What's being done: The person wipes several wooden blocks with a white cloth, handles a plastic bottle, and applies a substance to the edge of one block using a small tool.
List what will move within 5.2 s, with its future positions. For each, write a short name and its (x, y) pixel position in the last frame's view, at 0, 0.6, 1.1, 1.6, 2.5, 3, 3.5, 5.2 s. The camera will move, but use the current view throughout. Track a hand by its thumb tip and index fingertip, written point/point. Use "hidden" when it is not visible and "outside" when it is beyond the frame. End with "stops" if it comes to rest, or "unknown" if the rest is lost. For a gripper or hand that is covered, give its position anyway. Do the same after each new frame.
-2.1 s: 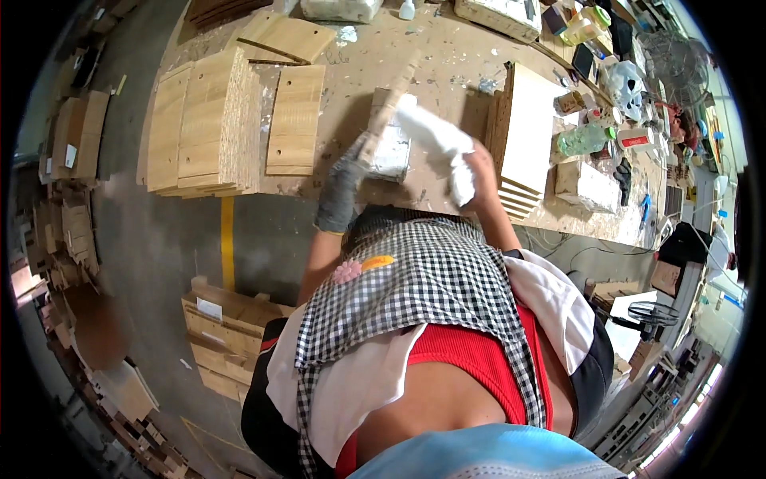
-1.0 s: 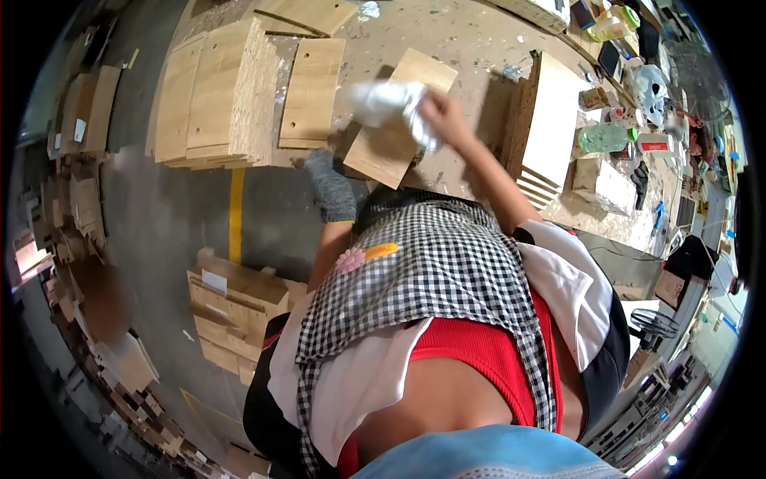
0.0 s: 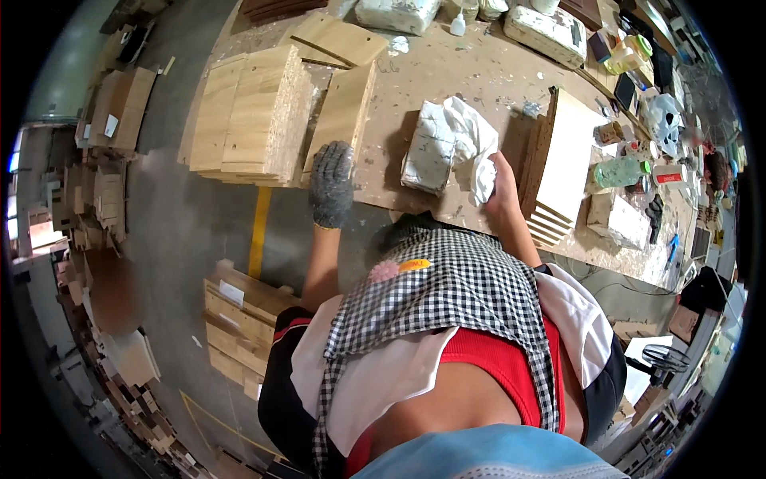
white cloth: (473, 138) (585, 171) (541, 177) (398, 186) (410, 189) (509, 103) (481, 89) (542, 213)
light wooden board: (342, 116) (360, 119) (360, 119) (360, 119) (360, 119) (360, 119) (360, 119) hidden
light wooden board: (566, 153) (566, 153) (540, 140) (441, 132) (444, 137) (441, 150) (438, 152) (349, 124)
left hand: (348, 166)/(346, 147) (421, 164)/(412, 139) (483, 169)/(486, 147) (381, 203)/(375, 190) (386, 195)/(384, 187) (407, 210)/(414, 188) (388, 184)/(388, 178) (434, 168)/(434, 154)
right hand: (492, 153)/(478, 147) (591, 198)/(598, 192) (544, 196)/(546, 182) (396, 192)/(385, 171) (433, 199)/(423, 183) (519, 128)/(537, 103) (485, 91)/(488, 92) (563, 214)/(573, 203)

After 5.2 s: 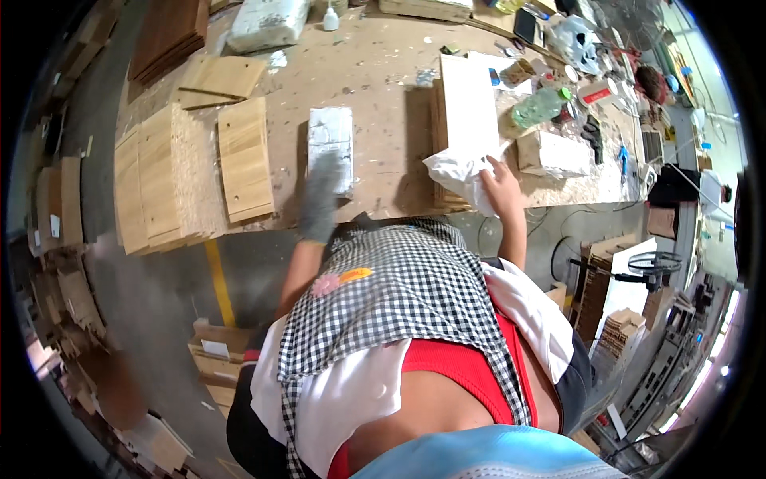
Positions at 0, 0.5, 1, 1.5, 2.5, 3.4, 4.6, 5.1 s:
white cloth: (461, 176) (398, 195) (361, 193) (291, 108) (419, 106) (388, 98) (370, 206) (386, 184)
light wooden board: (469, 108) (387, 114) (315, 147) (317, 160) (300, 159) (300, 156) (322, 153) (237, 163)
left hand: (335, 174)/(332, 159) (365, 172)/(368, 160) (298, 198)/(293, 193) (328, 208)/(316, 193) (335, 214)/(336, 192) (320, 217)/(312, 208) (311, 211)/(308, 198) (232, 209)/(232, 202)
right hand: (482, 171)/(492, 155) (417, 193)/(411, 171) (377, 168)/(362, 155) (299, 120)/(293, 102) (447, 111)/(426, 102) (409, 96)/(400, 97) (388, 185)/(377, 191) (423, 170)/(406, 168)

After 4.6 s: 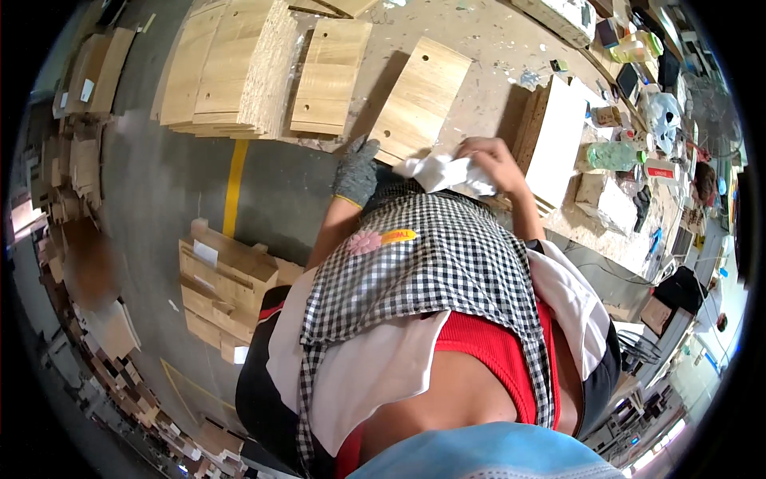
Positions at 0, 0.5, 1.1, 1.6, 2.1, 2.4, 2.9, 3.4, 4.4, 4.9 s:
white cloth: (443, 174) (467, 160) (514, 191) (492, 207) (428, 114) (439, 42) (385, 171) (533, 123) (443, 46) (466, 155)
light wooden board: (419, 101) (321, 72) (332, 69) stops
light wooden board: (557, 141) (557, 141) (547, 136) (507, 115) (432, 103) (430, 115) (425, 104) (425, 95) (414, 114) (417, 102)
left hand: (372, 153)/(373, 139) (290, 118)/(292, 111) (478, 160)/(486, 145) (462, 129)/(467, 120) (389, 147)/(385, 127) (394, 147)/(389, 125) (370, 141)/(391, 137) (393, 153)/(403, 131) (370, 154)/(390, 139) (366, 132)/(367, 123)
right hand: (471, 162)/(455, 163) (509, 164)/(492, 154) (538, 195)/(536, 178) (531, 214)/(511, 185) (439, 144)/(435, 128) (441, 50)/(440, 43) (414, 182)/(398, 173) (552, 145)/(542, 131) (444, 70)/(445, 53) (507, 157)/(487, 151)

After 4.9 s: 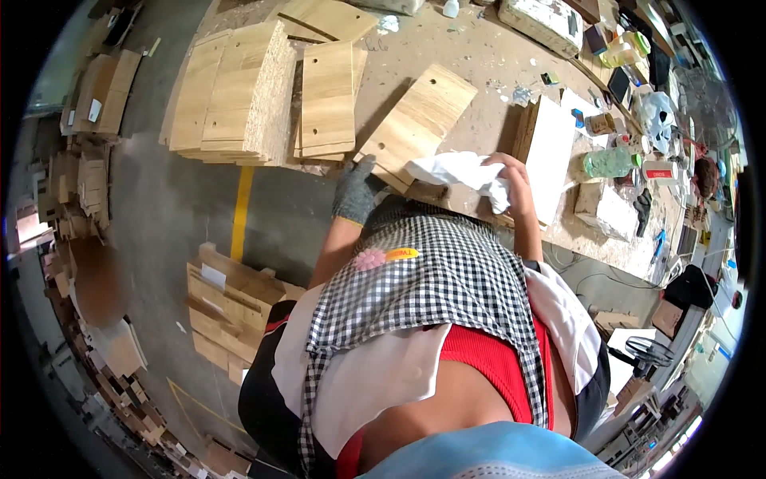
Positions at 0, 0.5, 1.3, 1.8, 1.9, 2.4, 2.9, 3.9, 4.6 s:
white cloth: (462, 175) (487, 209) (592, 198) (642, 150) (659, 181) (615, 92) (538, 42) (428, 149) (433, 97)
green plastic bottle: (610, 162) (610, 162) (610, 162) (609, 151) (629, 152) (574, 70) (517, 67) stops
light wooden board: (415, 126) (327, 93) stops
light wooden board: (551, 156) (551, 156) (541, 160) (454, 128) (422, 123) (400, 123) (401, 121) (406, 119) (402, 132)
left hand: (368, 157)/(369, 148) (309, 160)/(308, 155) (489, 177)/(492, 171) (402, 165)/(405, 154) (381, 165)/(383, 155) (360, 162)/(357, 161) (346, 153)/(352, 145) (380, 169)/(379, 167) (375, 179)/(374, 176)
right hand: (501, 174)/(482, 169) (528, 207)/(518, 176) (611, 204)/(603, 198) (639, 152)/(648, 156) (656, 174)/(661, 170) (608, 84)/(606, 78) (535, 36)/(550, 36) (456, 166)/(451, 149) (446, 114)/(445, 103)

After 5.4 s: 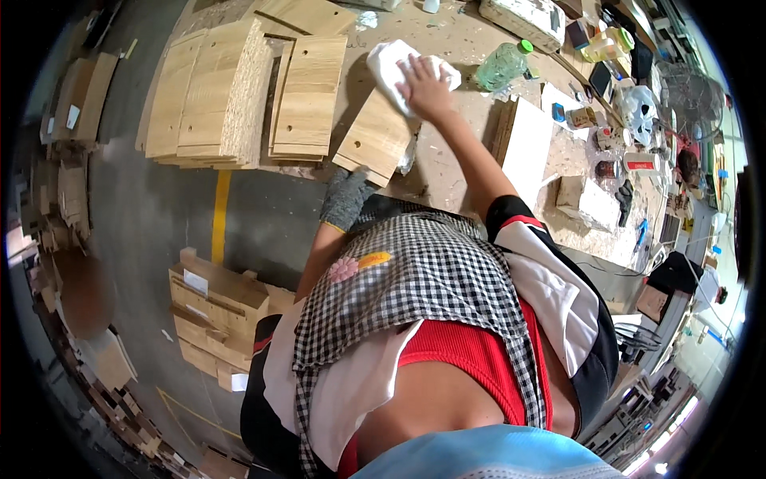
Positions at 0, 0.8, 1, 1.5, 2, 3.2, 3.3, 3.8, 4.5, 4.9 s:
white cloth: (395, 69) (437, 202) (482, 207) (482, 211) (563, 189) (411, 176) (428, 164) (444, 129) (445, 83) (400, 71)
light wooden board: (381, 129) (303, 95) stops
light wooden board: (527, 151) (527, 151) (527, 151) (517, 153) (447, 135) (393, 126) (391, 125) (403, 138) (389, 127) (383, 137)
left hand: (366, 169)/(362, 158) (286, 150)/(288, 142) (289, 153)/(296, 148) (460, 163)/(466, 156) (399, 164)/(396, 146) (354, 167)/(353, 158) (351, 163)/(345, 150) (381, 203)/(386, 181) (336, 165)/(349, 157) (365, 177)/(361, 172)
right hand: (394, 93)/(394, 72) (463, 194)/(450, 189) (500, 187)/(500, 187) (508, 200)/(512, 201) (572, 186)/(560, 166) (449, 182)/(432, 177) (462, 173)/(445, 164) (459, 125)/(457, 119) (457, 86)/(456, 73) (408, 81)/(407, 65)

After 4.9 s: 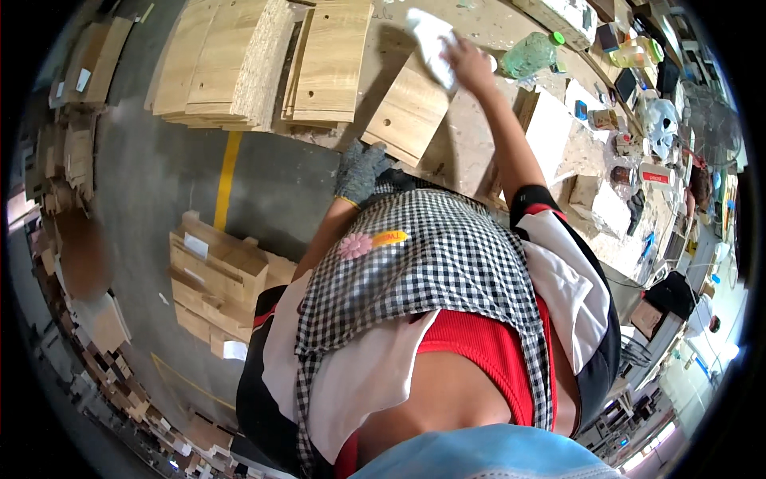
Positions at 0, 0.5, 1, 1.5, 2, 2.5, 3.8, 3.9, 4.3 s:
white cloth: (434, 46) (493, 128) (481, 125) stops
light wooden board: (410, 108) (435, 92) (426, 85) (419, 83) (402, 86) (424, 81) stops
small thin tool: hidden hidden hidden hidden (553, 112) (384, 117) (385, 124) stops
left hand: (384, 146)/(381, 140) (386, 134)/(383, 129) (374, 136)/(369, 131) (373, 151)/(356, 133) (363, 124)/(366, 118) (392, 140)/(387, 133) (408, 152)/(406, 136) stops
right hand: (441, 57)/(442, 41) (505, 111)/(508, 106) (620, 141)/(618, 142) (635, 186)/(636, 195) (554, 121)/(549, 111) (391, 123)/(384, 111) (402, 131)/(388, 116) stops

